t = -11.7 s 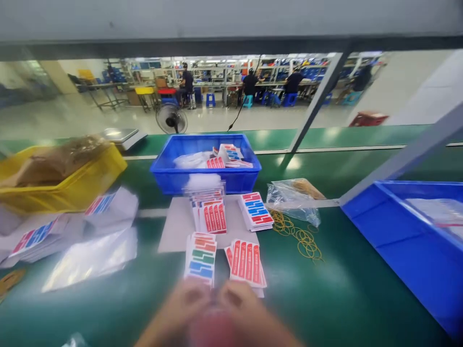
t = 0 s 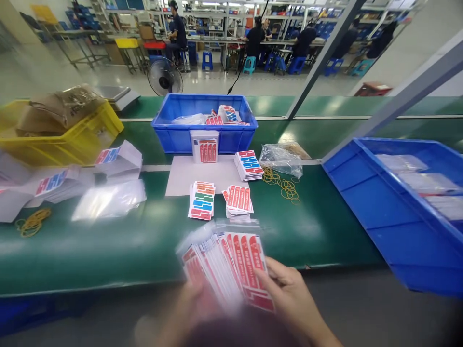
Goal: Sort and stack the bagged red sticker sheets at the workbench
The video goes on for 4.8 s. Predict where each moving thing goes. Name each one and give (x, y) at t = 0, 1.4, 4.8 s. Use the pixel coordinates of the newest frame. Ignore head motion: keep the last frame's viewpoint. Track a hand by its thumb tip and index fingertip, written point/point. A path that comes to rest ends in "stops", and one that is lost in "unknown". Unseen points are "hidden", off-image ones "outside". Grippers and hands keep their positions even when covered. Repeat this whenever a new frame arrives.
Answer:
bunch of bagged red sticker sheets: (223, 268) (217, 276) (207, 284)
left hand: (203, 282)/(214, 264) (205, 290)/(210, 276) (201, 290)/(207, 278)
right hand: (255, 269)/(244, 254) (249, 262)/(245, 266) (252, 245)/(252, 228)

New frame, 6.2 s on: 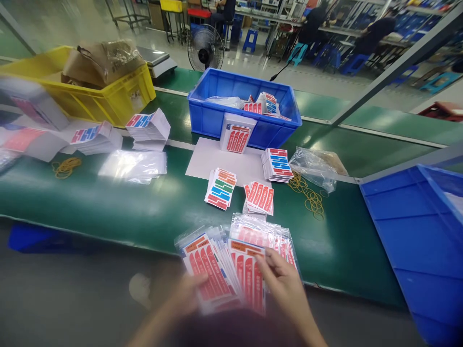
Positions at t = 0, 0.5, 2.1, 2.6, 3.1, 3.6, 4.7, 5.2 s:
right hand: (256, 259)/(256, 267) (249, 257)/(253, 277) (246, 264)/(243, 278) (239, 263)/(234, 258) (258, 253)/(258, 234) (262, 254)/(260, 260) (261, 254)/(257, 261) (248, 265)/(245, 280)

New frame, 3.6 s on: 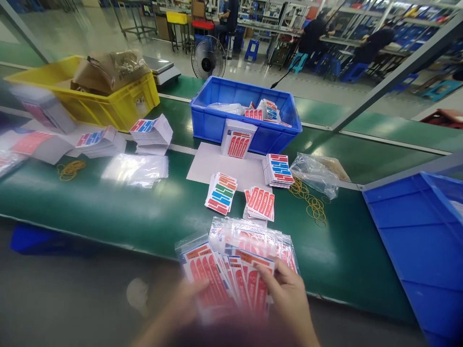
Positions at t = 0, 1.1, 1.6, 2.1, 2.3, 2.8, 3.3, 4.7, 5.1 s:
bunch of bagged red sticker sheets: (216, 279) (205, 278) (208, 281) (206, 279) (207, 279) (196, 270) (239, 263) (242, 240) (243, 242)
left hand: (209, 280)/(214, 269) (207, 279)/(211, 267) (208, 279)/(212, 267) (207, 277)/(212, 267) (206, 277)/(210, 264) (196, 272)/(201, 263) (198, 272)/(204, 261) (197, 239)/(197, 241) unknown
right hand: (263, 260)/(261, 267) (261, 261)/(258, 268) (248, 272)/(244, 288) (240, 274)/(239, 290) (272, 252)/(267, 241) (264, 249)/(262, 235) (253, 256)/(250, 242) (254, 136)/(253, 139) (248, 133)/(252, 133)

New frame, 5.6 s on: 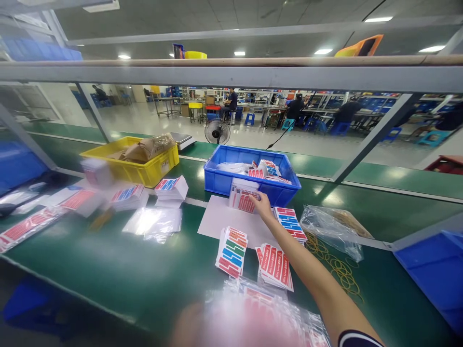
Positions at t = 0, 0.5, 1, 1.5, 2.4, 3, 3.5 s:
bunch of bagged red sticker sheets: (259, 328) (260, 334) outside outside outside outside (233, 327)
single bagged red sticker sheet: (245, 198) (255, 212) outside outside outside outside hidden
right hand: (251, 193)/(253, 192) (268, 201)/(264, 204) (311, 341)/(309, 320) outside/(286, 343) outside/(271, 337) outside/(260, 341) outside/(251, 289)

